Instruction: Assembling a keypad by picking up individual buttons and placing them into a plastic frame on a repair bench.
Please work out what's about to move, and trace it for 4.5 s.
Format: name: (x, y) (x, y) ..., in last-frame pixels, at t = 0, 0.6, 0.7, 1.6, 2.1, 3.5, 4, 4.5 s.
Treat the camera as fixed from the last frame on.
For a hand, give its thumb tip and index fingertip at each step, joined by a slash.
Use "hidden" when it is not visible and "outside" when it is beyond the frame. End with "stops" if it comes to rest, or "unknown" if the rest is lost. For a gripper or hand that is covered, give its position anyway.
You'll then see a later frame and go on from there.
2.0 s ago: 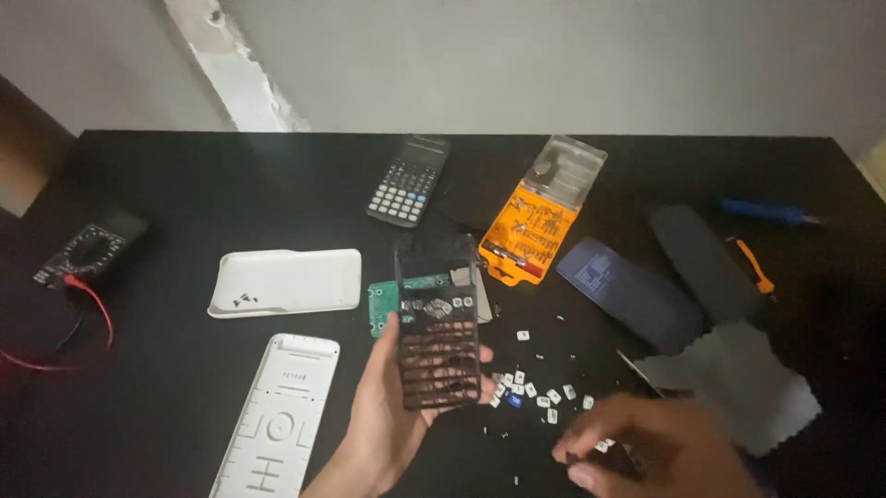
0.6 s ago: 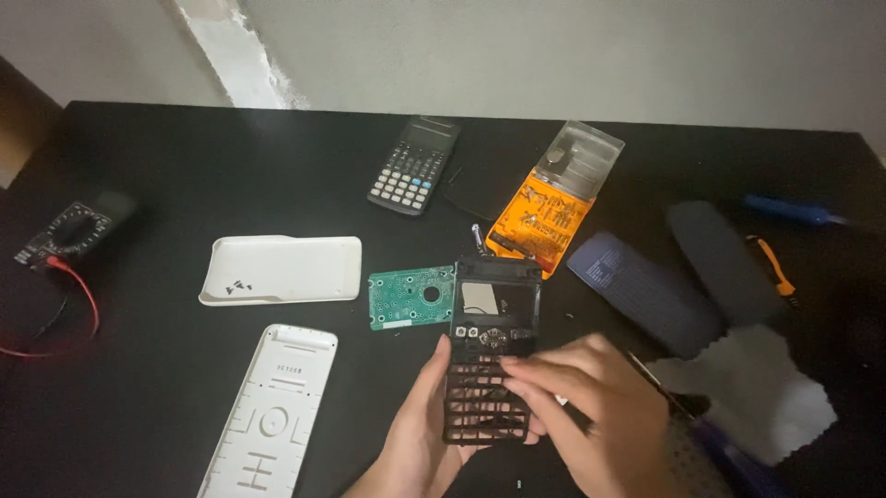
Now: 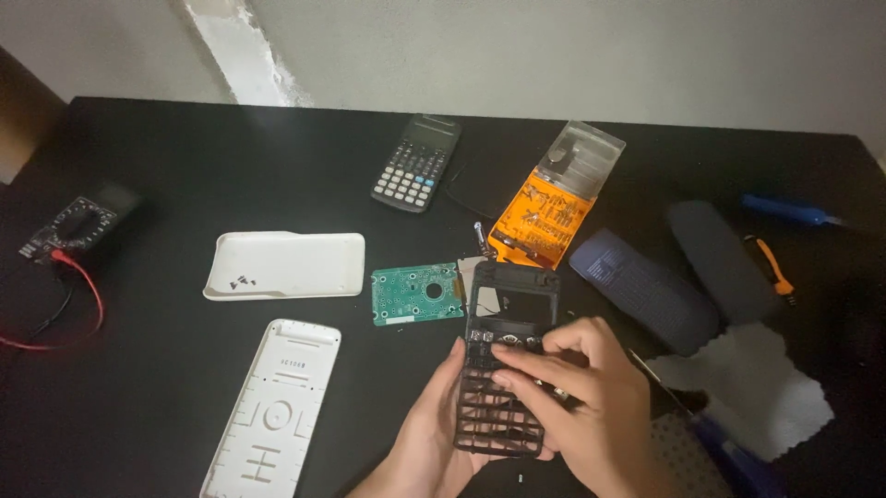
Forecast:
black calculator keypad frame: (508, 358) (509, 359) (509, 359) (494, 345) (441, 311) (462, 324) stops
small black keypad button: hidden hidden hidden hidden hidden (587, 337) (570, 342) (560, 358)
left hand: (464, 339)/(538, 344) (467, 341)/(533, 345) (466, 341)/(532, 353) (444, 332)/(534, 353) (395, 298)/(475, 301) (409, 308)/(508, 329) (416, 311)/(514, 334) (417, 310)/(515, 335)
right hand: (501, 371)/(500, 344) (506, 374)/(507, 354) (503, 373)/(508, 359) (576, 334)/(587, 329) (625, 371)/(612, 358) (593, 346)/(593, 336) (572, 352)/(567, 340) (562, 377)/(557, 359)

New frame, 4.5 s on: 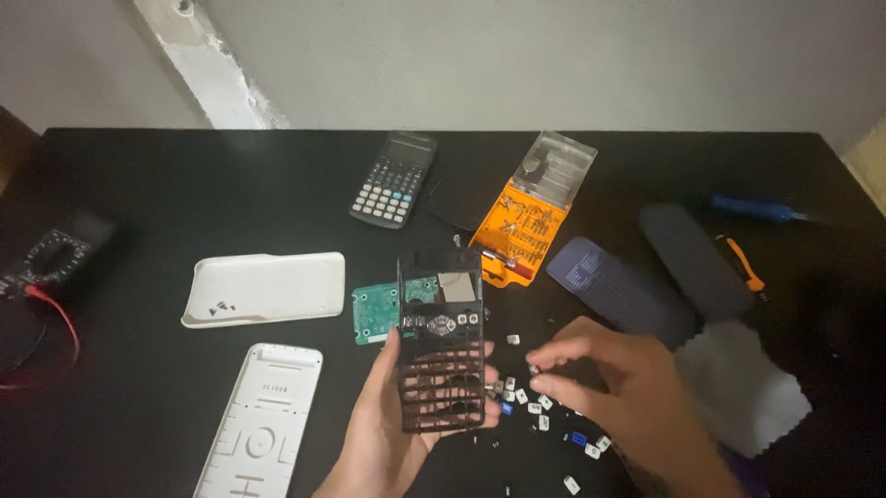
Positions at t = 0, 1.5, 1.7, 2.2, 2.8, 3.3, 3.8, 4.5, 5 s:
black calculator keypad frame: (442, 340) (460, 349) (463, 349) (465, 348) (468, 350) (450, 339) (444, 336) (419, 324) (415, 323)
small black keypad button: (533, 368) (496, 355) (464, 363) (465, 360) (465, 361) hidden hidden hidden hidden
left hand: (391, 327)/(490, 346) (413, 337)/(501, 374) (417, 338)/(479, 340) (420, 343)/(478, 336) (422, 343)/(485, 337) (400, 331)/(480, 329) (396, 326)/(478, 334) (373, 317)/(450, 310) (371, 313)/(451, 311)
right hand: (536, 386)/(530, 368) (497, 359)/(503, 345) (470, 363)/(470, 356) (467, 362)/(470, 354) (467, 366)/(473, 361) (564, 336)/(574, 323) (579, 362)/(580, 360) (568, 345)/(559, 327) (544, 347)/(543, 328)

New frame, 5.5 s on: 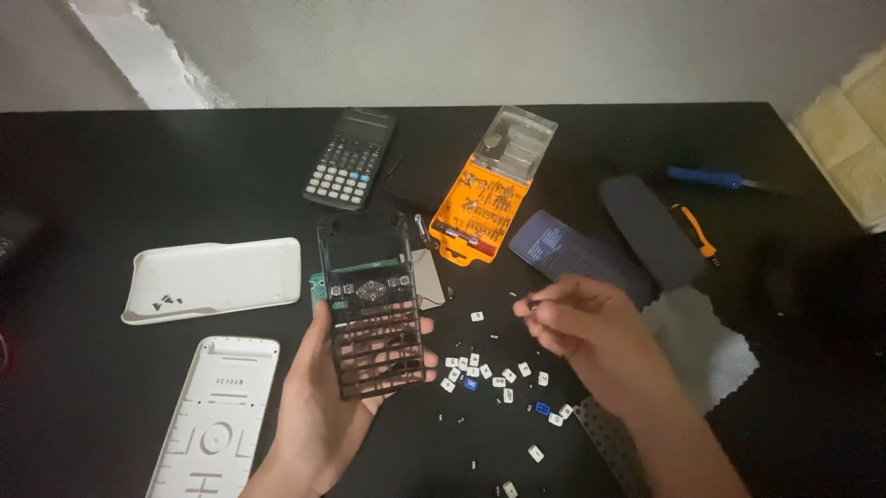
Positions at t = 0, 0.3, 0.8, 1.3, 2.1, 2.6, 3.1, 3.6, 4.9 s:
black calculator keypad frame: (372, 306) (377, 306) (412, 328) (420, 334) (434, 341) (450, 355) (453, 357) (450, 352) (382, 310)
small black keypad button: (533, 304) (534, 322) (487, 338) (470, 342) (454, 354) (441, 363) (451, 353) hidden hidden
left hand: (320, 301)/(409, 297) (329, 302)/(416, 302) (359, 317)/(452, 331) (372, 320)/(468, 336) (386, 325)/(476, 346) (404, 332)/(488, 393) (404, 336)/(490, 386) (400, 332)/(486, 370) (332, 302)/(421, 303)
right hand: (536, 313)/(540, 309) (539, 327)/(541, 326) (495, 346)/(489, 345) (478, 356)/(469, 345) (458, 360)/(455, 341) (456, 367)/(442, 353) (456, 358)/(457, 347) (479, 345)/(484, 343) (528, 338)/(522, 330)

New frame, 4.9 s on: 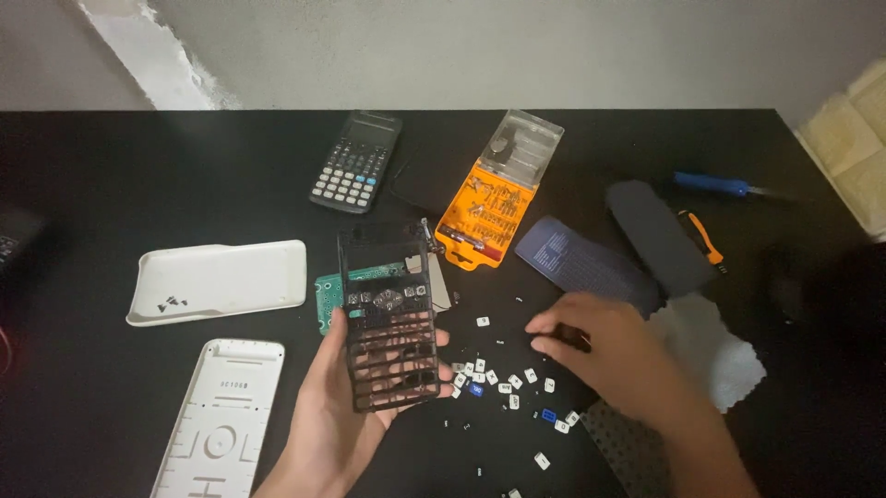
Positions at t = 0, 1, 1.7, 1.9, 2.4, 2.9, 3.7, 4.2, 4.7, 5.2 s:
black calculator keypad frame: (390, 315) (395, 317) (451, 355) (456, 360) (454, 359) (457, 361) (393, 320) (400, 323) stops
small black keypad button: hidden (550, 316) (464, 364) (459, 365) (460, 361) hidden hidden hidden hidden hidden
small black keypad button: hidden hidden hidden hidden hidden hidden hidden hidden (522, 362) (494, 351)
left hand: (341, 307)/(429, 308) (345, 308)/(434, 311) (400, 331)/(494, 383) (405, 334)/(496, 391) (402, 331)/(492, 382) (407, 333)/(497, 406) (375, 317)/(436, 323) (381, 319)/(443, 325) (383, 321)/(446, 333) (384, 321)/(447, 338)
right hand: (536, 344)/(529, 335) (551, 328)/(542, 310) (489, 358)/(467, 352) (488, 361)/(461, 353) (479, 366)/(457, 349) (470, 363)/(473, 350) (548, 384)/(553, 386) (544, 400)/(543, 397) (524, 375)/(529, 371) (499, 361)/(485, 349)

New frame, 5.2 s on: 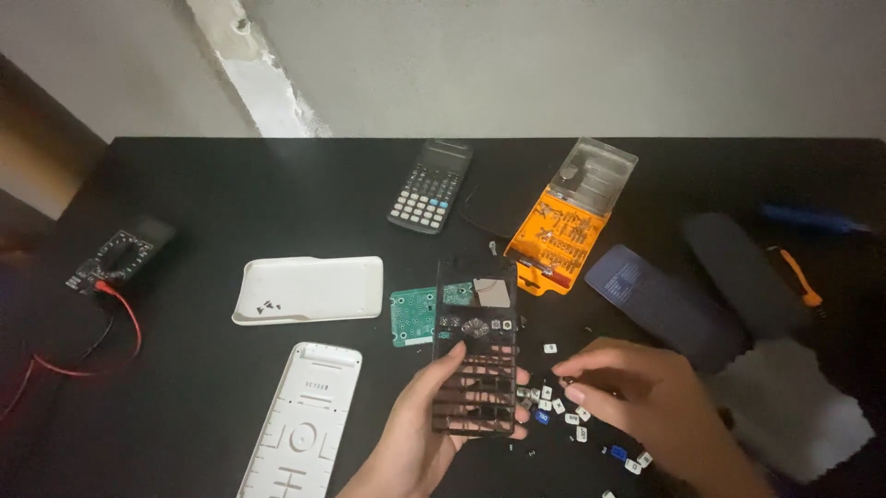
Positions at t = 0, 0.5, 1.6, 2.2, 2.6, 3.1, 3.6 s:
small black keypad button: (565, 380) (569, 372) (576, 369) (573, 367) (575, 365) stops
right hand: (570, 391)/(556, 377) (574, 378)/(572, 376) (577, 381)/(586, 380) (575, 378)/(573, 371) (577, 379)/(576, 366) (581, 378)/(579, 370) (581, 378)/(580, 363)

